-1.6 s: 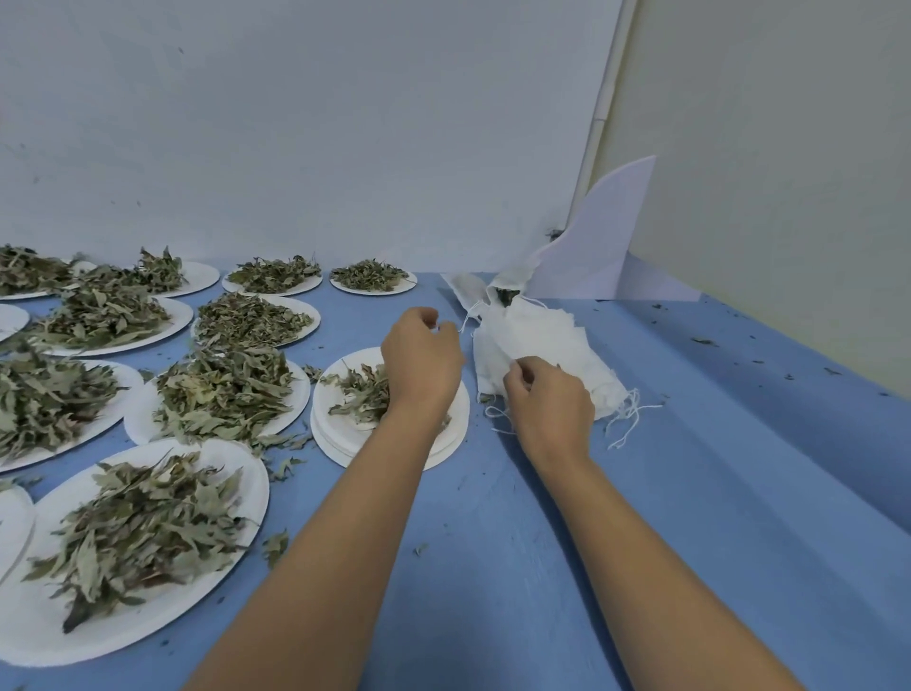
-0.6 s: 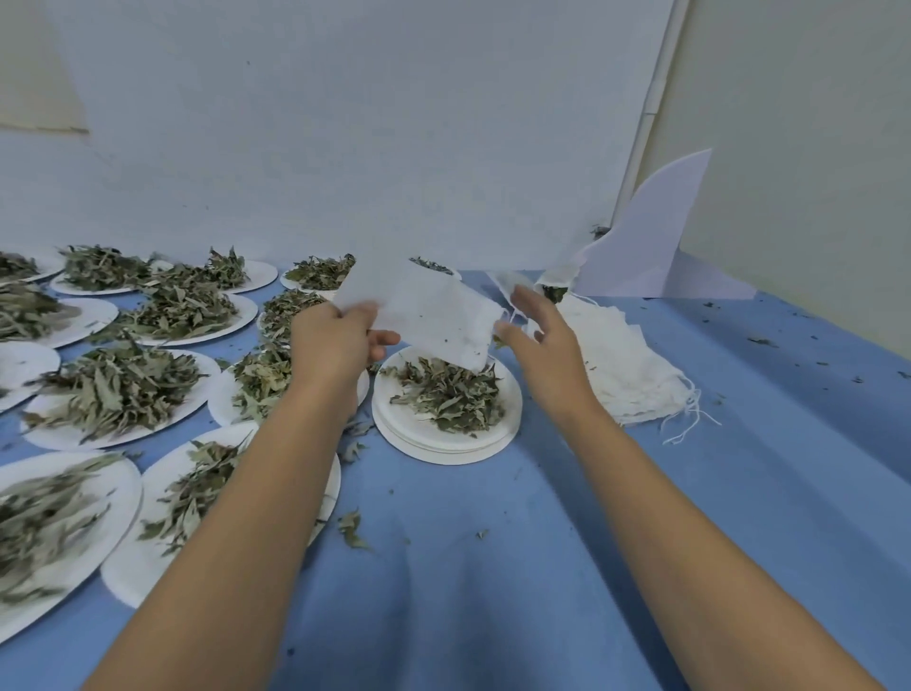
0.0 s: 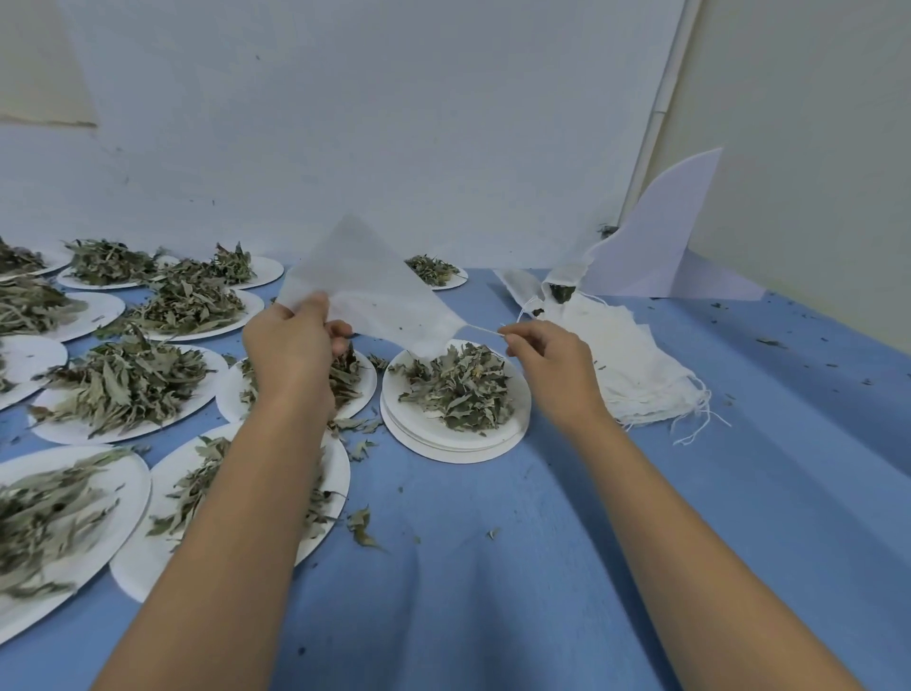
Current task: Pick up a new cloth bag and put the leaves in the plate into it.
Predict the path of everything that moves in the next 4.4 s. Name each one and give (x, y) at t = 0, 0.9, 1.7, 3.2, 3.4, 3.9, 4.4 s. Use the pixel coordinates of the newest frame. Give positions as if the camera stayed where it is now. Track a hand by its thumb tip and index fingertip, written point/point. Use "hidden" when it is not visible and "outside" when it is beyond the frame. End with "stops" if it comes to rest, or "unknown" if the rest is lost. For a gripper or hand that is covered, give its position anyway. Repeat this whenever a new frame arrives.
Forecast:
white drawstring cloth bag: (370, 289) (443, 294) (433, 283) (437, 297) (432, 299) (428, 299) (428, 325)
left hand: (321, 296)/(319, 306) (420, 291)/(412, 283) (435, 308)/(444, 304) (393, 310)/(410, 286) (392, 295)/(410, 281) (452, 345)/(434, 237) (458, 347)/(440, 275)
right hand: (513, 334)/(498, 331) (471, 305)/(474, 309) (454, 306)/(451, 301) (428, 338)/(430, 318) (439, 324)/(441, 321) (459, 307)/(453, 300) (455, 319)/(441, 306)

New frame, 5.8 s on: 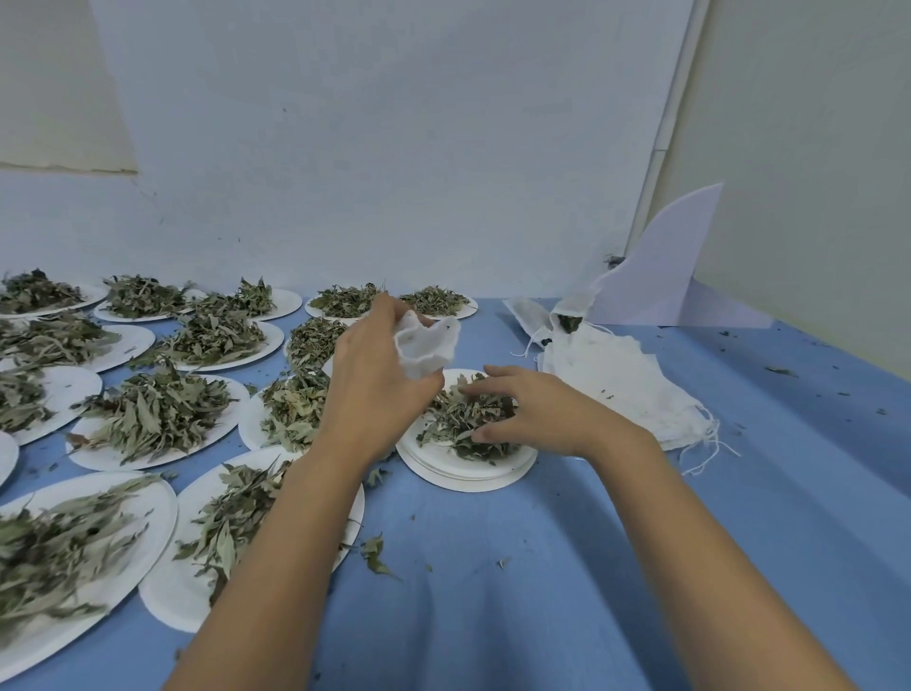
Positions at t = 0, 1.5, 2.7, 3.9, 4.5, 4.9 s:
white drawstring cloth bag: (421, 346) (334, 379) (352, 389) (413, 356) (424, 362) (441, 366)
bunch of dried green leaves: (464, 417) (468, 405) (469, 397) (465, 375) (457, 375) (437, 368)
left hand: (446, 364)/(421, 323) (438, 390)/(431, 346) (474, 343)/(457, 341) (480, 363)/(460, 338) (465, 372)/(467, 330) (429, 365)/(444, 336)
right hand: (470, 433)/(451, 382) (484, 371)/(458, 362) (473, 352)/(457, 348) (502, 324)/(476, 320) (470, 364)/(468, 346) (461, 383)/(453, 351)

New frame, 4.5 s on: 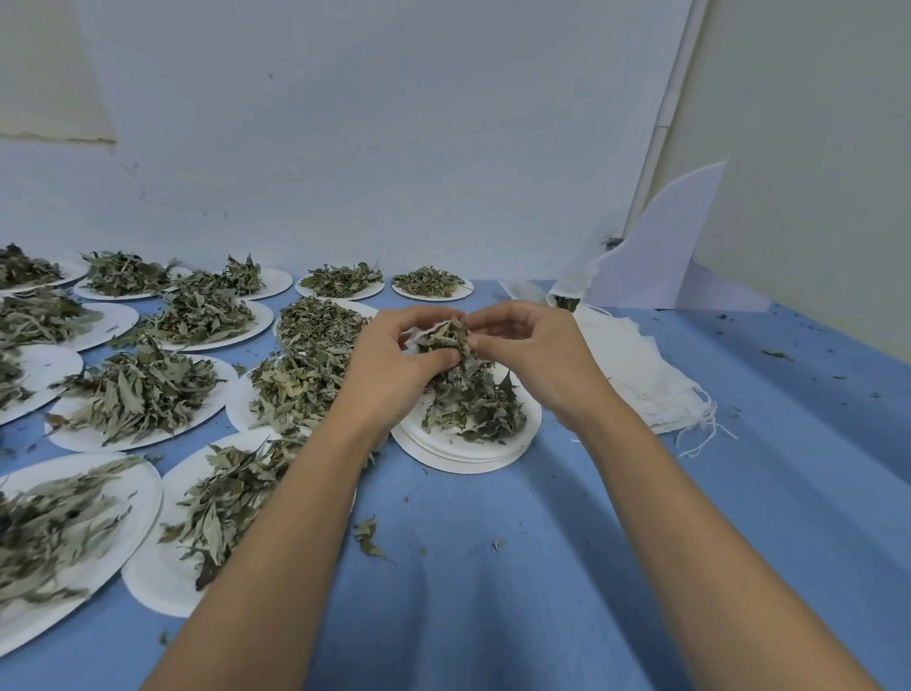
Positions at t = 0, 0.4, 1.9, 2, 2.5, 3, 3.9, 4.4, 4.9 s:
white drawstring cloth bag: (419, 341) (435, 345) (443, 333) (450, 347) (461, 335) (451, 339) (433, 317) (431, 329) (452, 342)
bunch of dried green leaves: (453, 353) (431, 346) (449, 353) (446, 344) (476, 407) (476, 407) (465, 399) (477, 374) (486, 354)
left hand: (460, 352)/(463, 308) (423, 345)/(439, 314) (431, 337)/(425, 332) (428, 339)/(437, 331) (461, 350)/(449, 338) (436, 334)/(425, 328) (413, 311)/(410, 311) (415, 320)/(414, 322) (455, 330)/(453, 335)
right hand: (466, 343)/(463, 325) (457, 363)/(448, 330) (439, 360)/(439, 321) (455, 348)/(453, 322) (476, 356)/(470, 332) (473, 335)/(474, 307) (491, 405)/(471, 400) (493, 353)/(483, 344) (501, 351)/(490, 346)

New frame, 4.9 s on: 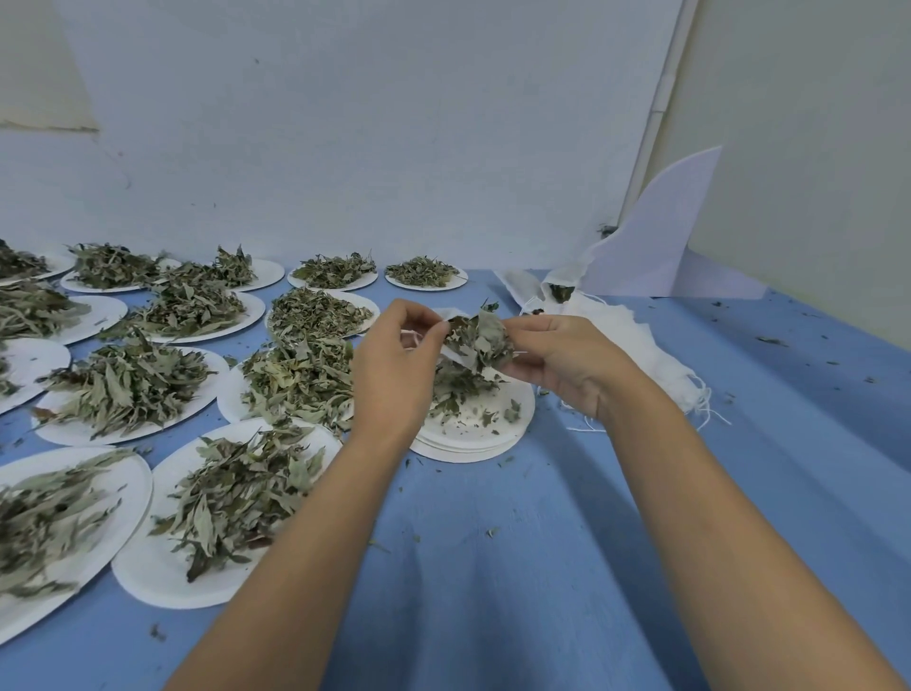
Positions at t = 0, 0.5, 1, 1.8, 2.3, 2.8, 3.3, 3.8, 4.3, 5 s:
white drawstring cloth bag: (444, 331) (423, 320) (430, 319) (421, 320) (451, 335) (457, 336) (431, 345) (456, 331) (446, 321) (480, 342)
bunch of dried green leaves: (478, 342) (474, 340) (449, 342) (427, 356) (463, 338) (454, 339) (429, 349) (455, 345) (448, 332) (460, 393)
left hand: (447, 318)/(445, 323) (481, 326)/(457, 317) (450, 335)/(423, 318) (399, 343)/(397, 329) (464, 374)/(456, 326) (462, 354)/(447, 341) (421, 354)/(416, 336) (449, 354)/(455, 326) (435, 336)/(438, 321) (452, 346)/(461, 339)
right hand: (495, 339)/(483, 334) (482, 335)/(472, 324) (470, 325)/(448, 319) (451, 335)/(449, 336) (487, 335)/(482, 341) (488, 333)/(486, 331) (439, 336)/(446, 349) (462, 348)/(471, 342) (454, 338)/(455, 330) (466, 332)/(474, 314)

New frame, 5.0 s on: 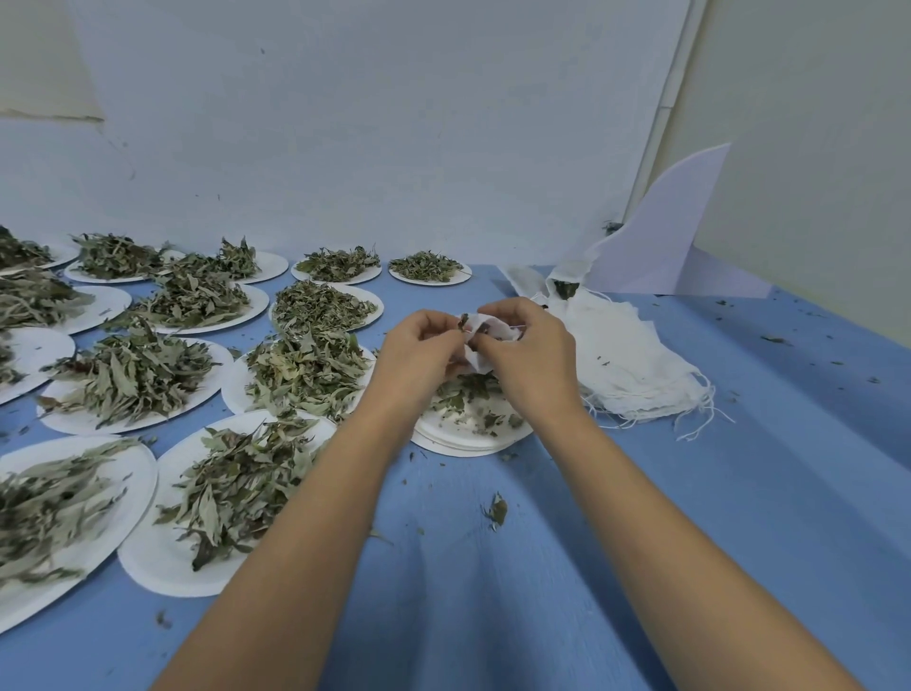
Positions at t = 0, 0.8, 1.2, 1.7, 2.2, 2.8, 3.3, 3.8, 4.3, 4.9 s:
white drawstring cloth bag: (485, 336) (469, 335) (463, 342) (429, 320) (416, 314) (416, 309) (418, 307) (421, 322) (447, 322) (417, 320)
bunch of dried green leaves: (468, 385) (468, 385) (468, 385) (468, 385) (444, 385) (447, 383) (444, 394) (474, 374) (481, 353) (502, 357)
left hand: (457, 340)/(466, 333) (465, 348)/(457, 337) (456, 331)/(458, 328) (411, 303)/(400, 308) (394, 291)/(379, 279) (391, 289)/(392, 281) (388, 291)/(390, 279) (397, 300)/(394, 291) (432, 307)/(435, 303) (473, 338)/(478, 336)
right hand: (472, 326)/(479, 308) (483, 328)/(478, 313) (482, 307)/(471, 309) (480, 330)/(472, 298) (429, 395)/(428, 368) (427, 396)/(434, 370) (453, 384)/(446, 388) (470, 359)/(456, 351) (475, 337)/(471, 331) (489, 333)/(497, 354)

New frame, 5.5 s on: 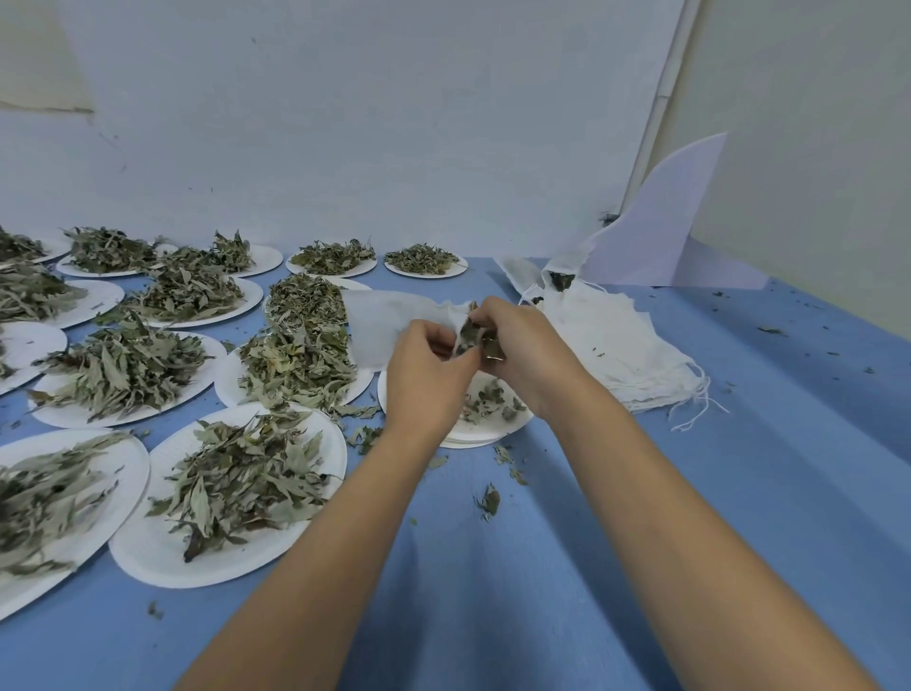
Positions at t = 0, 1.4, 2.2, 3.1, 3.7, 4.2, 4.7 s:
white drawstring cloth bag: (401, 322) (435, 309) (460, 316) (447, 316) (409, 317) (424, 322) (427, 319)
bunch of dried green leaves: (478, 338) (461, 337) (455, 329) (447, 338) (409, 315) (425, 321) (428, 318)
left hand: (481, 341)/(458, 336) (446, 331)/(434, 335) (469, 317)/(437, 309) (445, 323)/(434, 298) (386, 290)/(380, 290) (401, 297)/(398, 296) (400, 295)/(397, 292)
right hand: (472, 321)/(467, 330) (459, 333)/(452, 318) (467, 332)/(468, 320) (454, 326)/(457, 318) (402, 418)/(401, 365) (449, 380)/(437, 373) (480, 436)/(464, 391)

